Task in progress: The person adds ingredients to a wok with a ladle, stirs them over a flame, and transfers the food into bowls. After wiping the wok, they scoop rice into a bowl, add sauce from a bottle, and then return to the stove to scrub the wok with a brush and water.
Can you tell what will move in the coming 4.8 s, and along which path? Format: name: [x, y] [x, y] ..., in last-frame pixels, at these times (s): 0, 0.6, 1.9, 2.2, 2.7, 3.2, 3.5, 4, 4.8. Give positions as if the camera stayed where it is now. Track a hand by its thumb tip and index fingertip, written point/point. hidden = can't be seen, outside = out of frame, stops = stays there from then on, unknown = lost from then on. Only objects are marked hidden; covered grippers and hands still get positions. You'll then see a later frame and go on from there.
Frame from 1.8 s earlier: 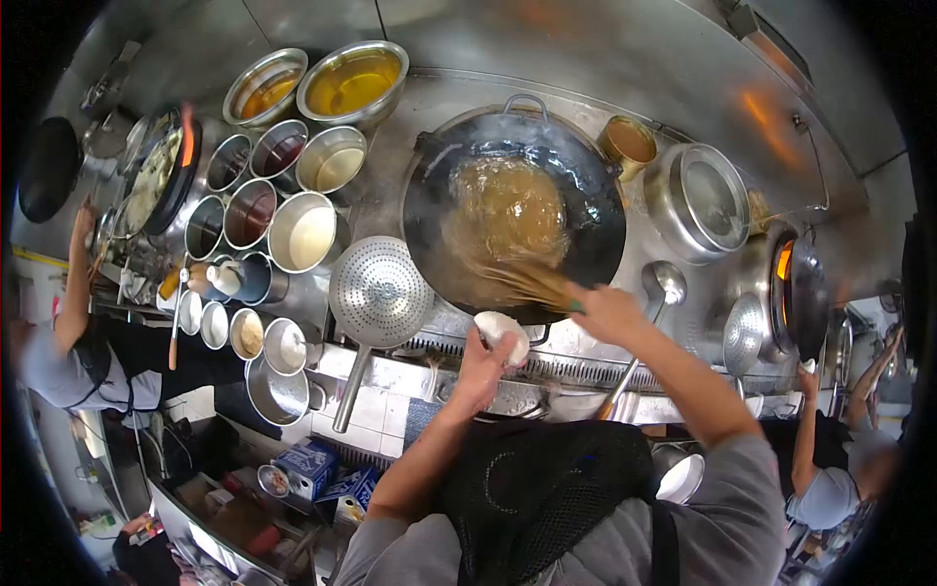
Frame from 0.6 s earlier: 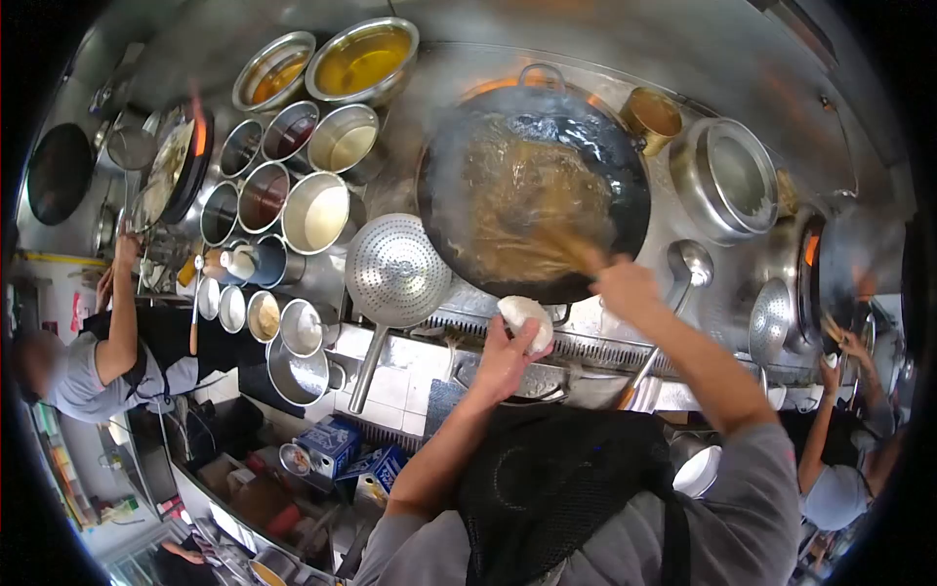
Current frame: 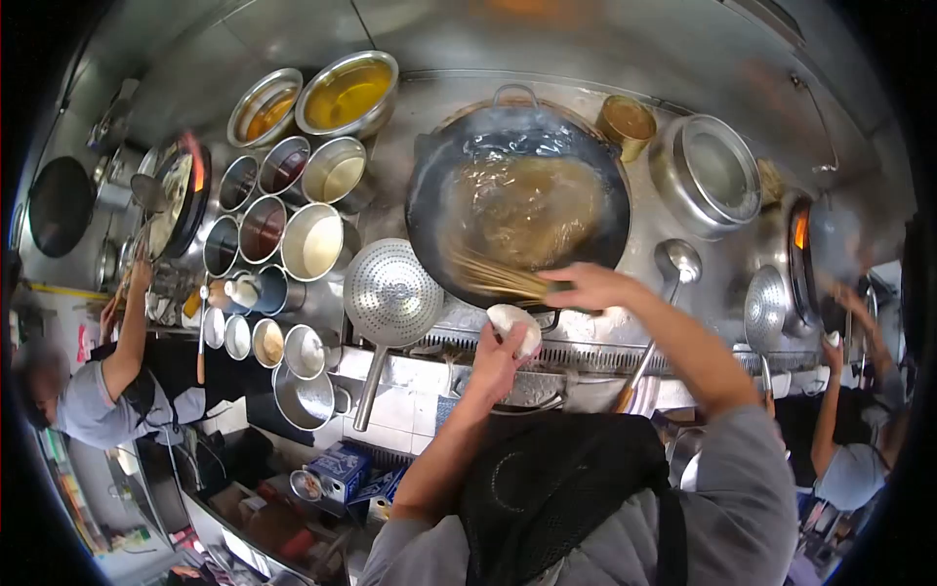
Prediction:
large black wok: [517, 207] [514, 207] [513, 208] [519, 207] [522, 210] [516, 218] [531, 203] [620, 205] [522, 205]
bamboo wok brush: [509, 280] [590, 228] [555, 179] [468, 245] [643, 237] [648, 355] [586, 265] [667, 260] [642, 311]
white cloth: [515, 328] [517, 327] [515, 326] [513, 325] [516, 324] [511, 346] [533, 352] [556, 353] [508, 322]
left hand: [518, 320]/[515, 313] [520, 322]/[514, 313] [519, 320]/[512, 309] [517, 316]/[513, 307] [527, 305]/[529, 304] [526, 331]/[523, 327] [551, 340]/[524, 325] [568, 347]/[552, 323] [515, 312]/[512, 304]
right hand: [551, 300]/[542, 274] [606, 260]/[606, 228] [565, 208]/[569, 178] [490, 273]/[494, 251] [652, 292]/[671, 259] [646, 414]/[672, 379] [624, 297]/[611, 273] [712, 300]/[687, 266] [632, 347]/[654, 327]

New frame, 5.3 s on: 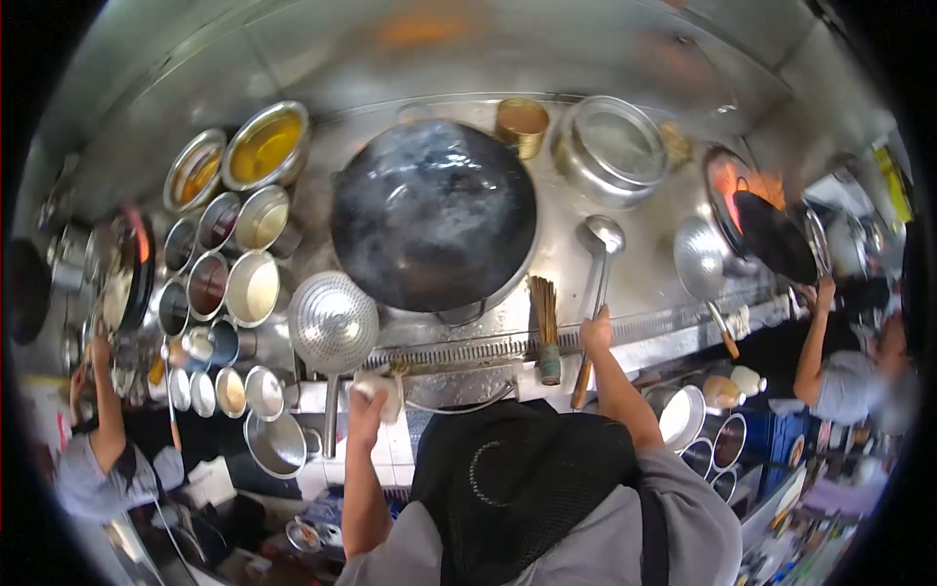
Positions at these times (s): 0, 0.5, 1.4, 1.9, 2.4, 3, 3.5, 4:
bamboo wok brush: [545, 330] [545, 330] [545, 330] [545, 330] [545, 330] [545, 330] [588, 284] [581, 334]
white cloth: [379, 394] [373, 392] [373, 392] [373, 392] [373, 392] [373, 392] [374, 393] [450, 328]
steel ladle with wooden handle: [597, 300] [648, 200] [633, 181] [647, 200] [656, 205] [597, 275] [603, 286] [603, 286]
left hand: [384, 389]/[374, 378] [391, 374]/[353, 354] [649, 159]/[635, 149] [480, 250]/[469, 242] [485, 316]/[473, 306] [362, 402]/[336, 404] [362, 386]/[363, 375] [441, 303]/[449, 301]
right hand: [586, 317]/[605, 300] [645, 201]/[650, 205] [621, 210]/[617, 212] [645, 195]/[644, 199] [650, 230]/[660, 204] [594, 311]/[604, 285] [585, 335]/[604, 295] [585, 381]/[603, 342]

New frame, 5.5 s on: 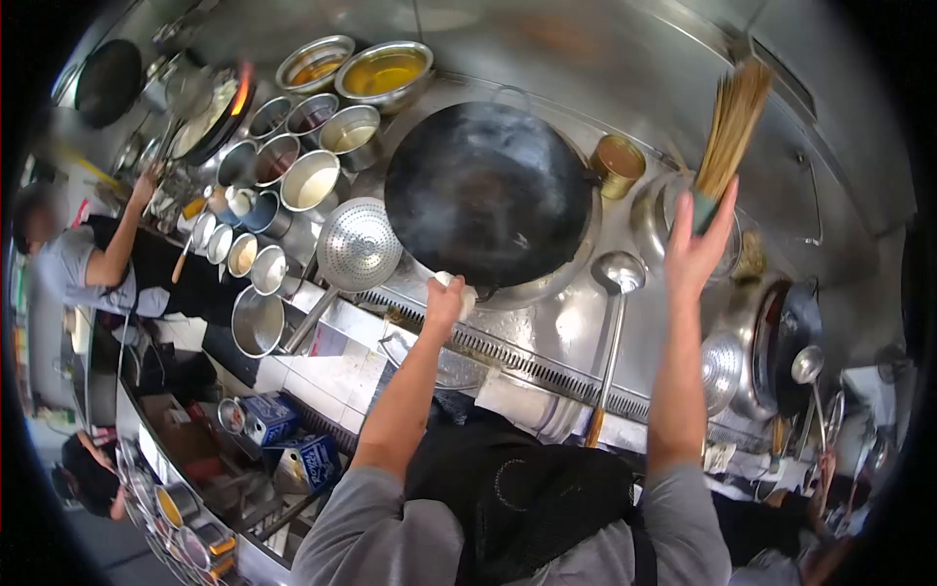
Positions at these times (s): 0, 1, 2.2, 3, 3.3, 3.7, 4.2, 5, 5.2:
bamboo wok brush: [728, 144] [553, 370] hidden hidden [572, 347] stops
white cloth: [455, 293] [364, 334] [355, 344] [355, 344] [355, 344] [355, 344] [355, 344] hidden hidden
steel bowl of rice: hidden hidden outside outside [222, 525] [180, 396] [195, 331] stops
long metal seasoning spoon: hidden hidden hidden hidden [244, 308] [253, 271] [240, 277] [226, 246] [225, 252]
left hand: [458, 274]/[449, 276] [371, 323]/[360, 322] [251, 566]/[255, 565] outside/[288, 585] [254, 533]/[249, 526] [208, 422]/[206, 413] [214, 364]/[215, 355] stops
right hand: [685, 192]/[734, 177] [550, 393]/[570, 370] [380, 407]/[364, 379] [283, 479]/[270, 459] [260, 354]/[282, 331] [264, 257]/[271, 260] [266, 273]/[270, 273] [237, 240]/[243, 240] [234, 247]/[241, 247]

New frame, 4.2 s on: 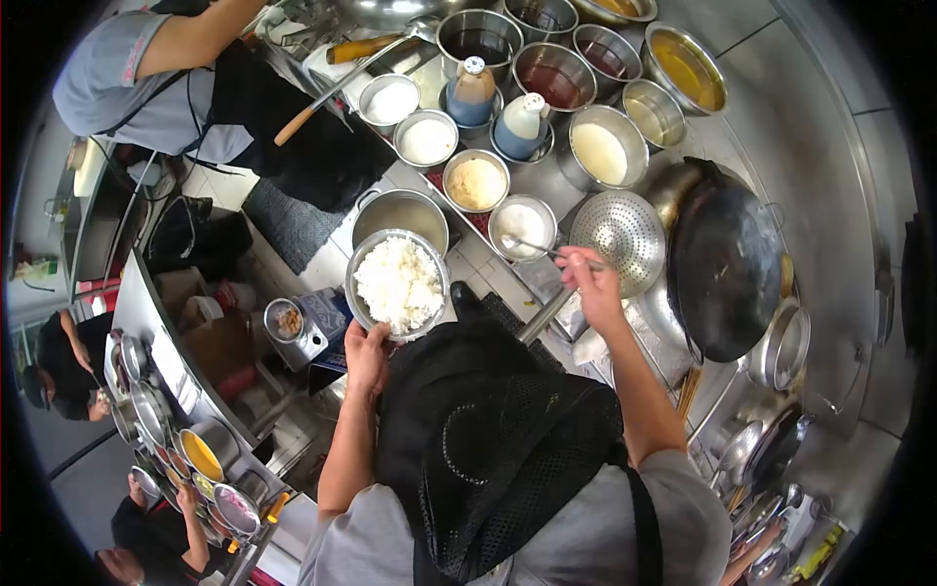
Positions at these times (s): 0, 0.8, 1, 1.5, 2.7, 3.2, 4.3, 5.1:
steel bowl of rice: [397, 284] [403, 270] [398, 272] [396, 255] [415, 210] [401, 229] [376, 207] [373, 217]
long metal seasoning spoon: [545, 251] [506, 175] [497, 181] [543, 183] [547, 165] [489, 146] [497, 160] [445, 104]
left hand: [384, 321]/[382, 303] [391, 308]/[389, 291] [389, 310]/[386, 293] [388, 297]/[384, 278] [400, 246]/[400, 229] [392, 266]/[391, 251] [369, 250]/[367, 234] [371, 256]/[367, 239]
right hand: [571, 258]/[562, 251] [521, 173]/[518, 172] [507, 178]/[505, 177] [581, 174]/[564, 175] [596, 159]/[580, 159] [520, 131]/[509, 135] [511, 125]/[501, 128] [439, 75]/[434, 85]

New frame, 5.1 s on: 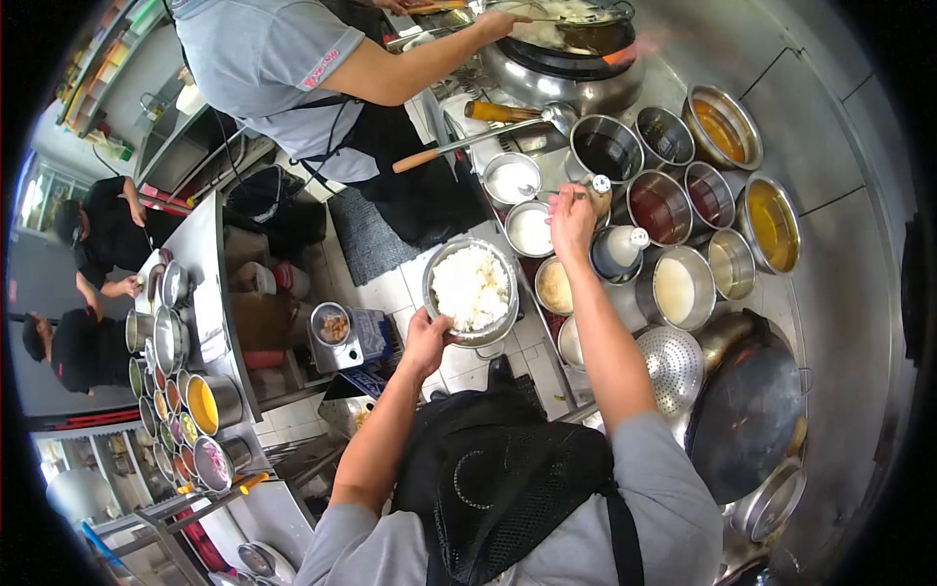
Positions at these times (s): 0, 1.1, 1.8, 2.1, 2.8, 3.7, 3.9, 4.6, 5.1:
steel bowl of rice: [470, 290] [445, 292] [429, 296] [431, 294] [434, 290] [465, 224] [460, 272] [400, 308] [372, 324]
long metal seasoning spoon: [564, 209] [567, 210] [566, 191] [560, 200] [573, 218] [597, 202] [570, 196] [523, 220] [523, 220]
left hand: [449, 316]/[451, 299] [428, 322]/[428, 305] [415, 327]/[415, 311] [416, 325]/[416, 309] [420, 321]/[420, 306] [446, 255]/[449, 240] [438, 301]/[439, 284] [391, 343]/[387, 324] [368, 361]/[363, 341]
right hand: [567, 181]/[558, 186] [580, 195]/[568, 194] [555, 179]/[546, 181] [572, 194]/[566, 192] [584, 208]/[575, 206] [619, 199]/[606, 192] [550, 186]/[547, 181] [594, 253]/[653, 239] [608, 250]/[659, 242]

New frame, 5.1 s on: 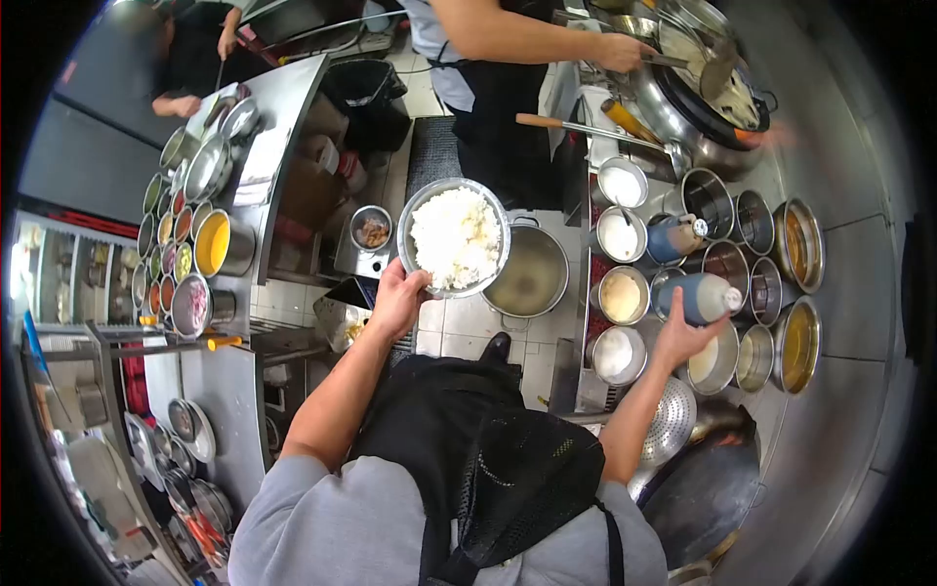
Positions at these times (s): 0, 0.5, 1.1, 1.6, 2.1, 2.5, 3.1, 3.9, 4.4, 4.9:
steel bowl of rice: [454, 237] [379, 278] [328, 350] [331, 379] [347, 370] [328, 351] [250, 429] [227, 463] [227, 463] hidden
squeeze bottle of dark sauce: [697, 299] [639, 487] [396, 411] [383, 448] [438, 443] [683, 352] [692, 276] [683, 290] stops
left hand: [428, 271]/[430, 251] [371, 304]/[375, 285] [324, 363]/[326, 356] [332, 387]/[335, 375] [342, 387]/[346, 370] [330, 381]/[324, 364] [268, 439]/[259, 431] [244, 475]/[244, 469] [288, 444]/[295, 438] [474, 515]/[477, 509]
right hand: [683, 284]/[723, 301] [573, 510]/[752, 423] [374, 416]/[394, 366] [364, 456]/[373, 406] [419, 461]/[456, 409] [665, 347]/[725, 335] [660, 272]/[703, 278] [426, 444]/[432, 428] [432, 507]/[446, 494] [520, 577]/[533, 574]

